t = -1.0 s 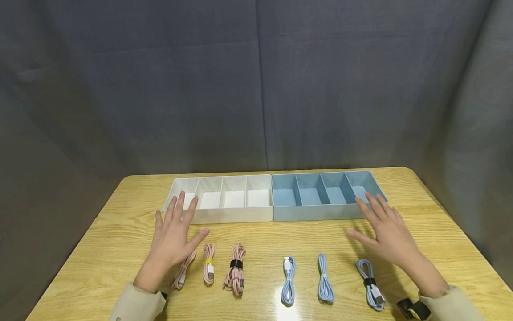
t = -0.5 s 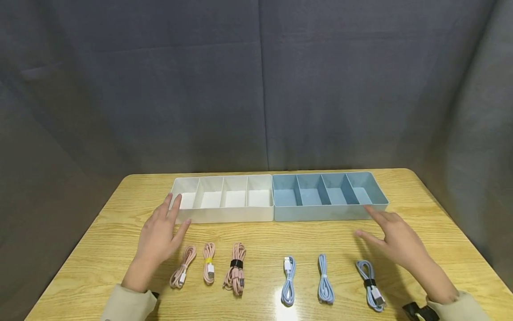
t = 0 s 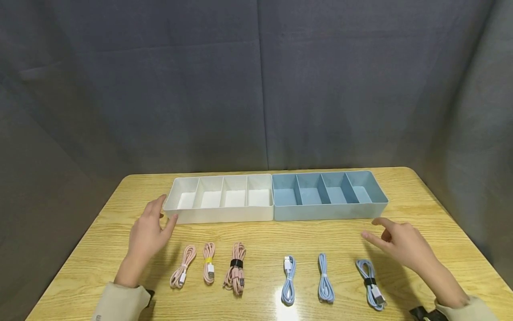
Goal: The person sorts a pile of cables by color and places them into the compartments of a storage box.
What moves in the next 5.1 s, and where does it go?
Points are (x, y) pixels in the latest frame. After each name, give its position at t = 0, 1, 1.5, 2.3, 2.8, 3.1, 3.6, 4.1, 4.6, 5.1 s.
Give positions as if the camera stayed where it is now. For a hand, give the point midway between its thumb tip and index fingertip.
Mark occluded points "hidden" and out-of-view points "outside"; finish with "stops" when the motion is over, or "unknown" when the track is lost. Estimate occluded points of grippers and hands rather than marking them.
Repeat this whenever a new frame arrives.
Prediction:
blue cable with black strap: (370, 284) (370, 284) (370, 284) (370, 284) (371, 284) (370, 281) (367, 272) (365, 262) (361, 252) (357, 241)
left hand: (176, 203) (167, 192) (170, 192) (178, 199) stops
right hand: (361, 224) (364, 240) (360, 250) (355, 257) (355, 261) (353, 258) (353, 249) (352, 240) (350, 232) (346, 222)

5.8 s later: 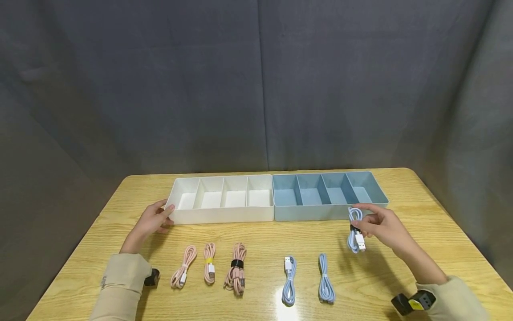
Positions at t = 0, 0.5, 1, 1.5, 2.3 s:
blue cable with black strap: (356, 229) (350, 226) (344, 221) (337, 213) (325, 196)
right hand: (346, 212) (342, 208) (336, 203) (330, 196) (320, 181)

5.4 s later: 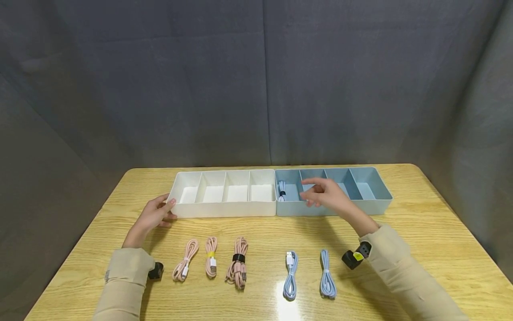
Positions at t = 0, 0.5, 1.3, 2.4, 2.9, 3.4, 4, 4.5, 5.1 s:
right hand: (298, 187) (303, 193) (307, 202) (319, 222) (320, 237) (321, 246) (320, 251) (321, 251) (322, 244)

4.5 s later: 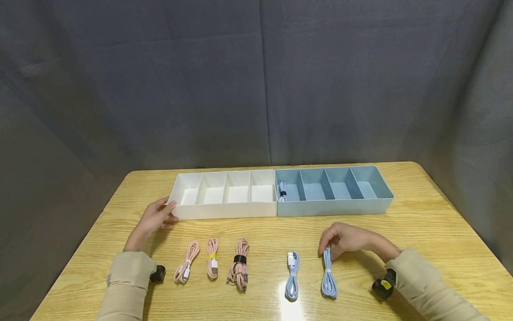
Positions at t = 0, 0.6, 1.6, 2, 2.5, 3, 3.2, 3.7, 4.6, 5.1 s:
coiled blue cable with white tie: (329, 273) (330, 267) (320, 238) (321, 226) (323, 208) (324, 193) (325, 188) (326, 178) (320, 182) (320, 182)
right hand: (322, 251) (323, 244) (326, 223) (329, 214) (334, 201) (335, 192) (335, 188) (335, 182) (327, 180) (327, 174)

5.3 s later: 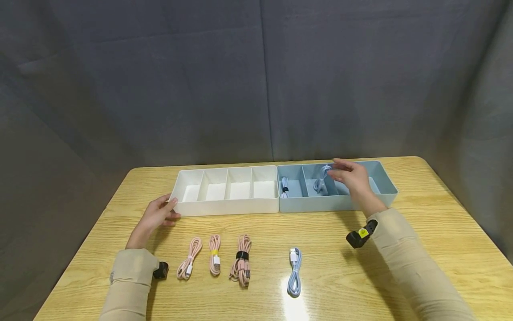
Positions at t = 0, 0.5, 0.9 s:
right hand: (327, 165) (324, 169) (324, 177)

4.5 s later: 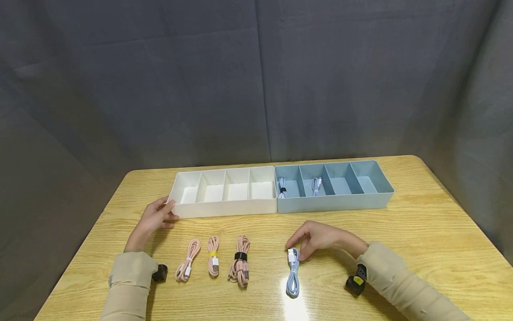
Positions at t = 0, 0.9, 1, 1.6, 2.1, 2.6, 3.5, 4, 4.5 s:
blue cable with white plug: (293, 272) (288, 268) (287, 265) (287, 256) (290, 241) (291, 225) (301, 199) (315, 185) (331, 177)
right hand: (292, 248) (295, 250) (296, 249) (298, 242) (302, 230) (304, 218) (314, 203) (323, 194) (335, 187)

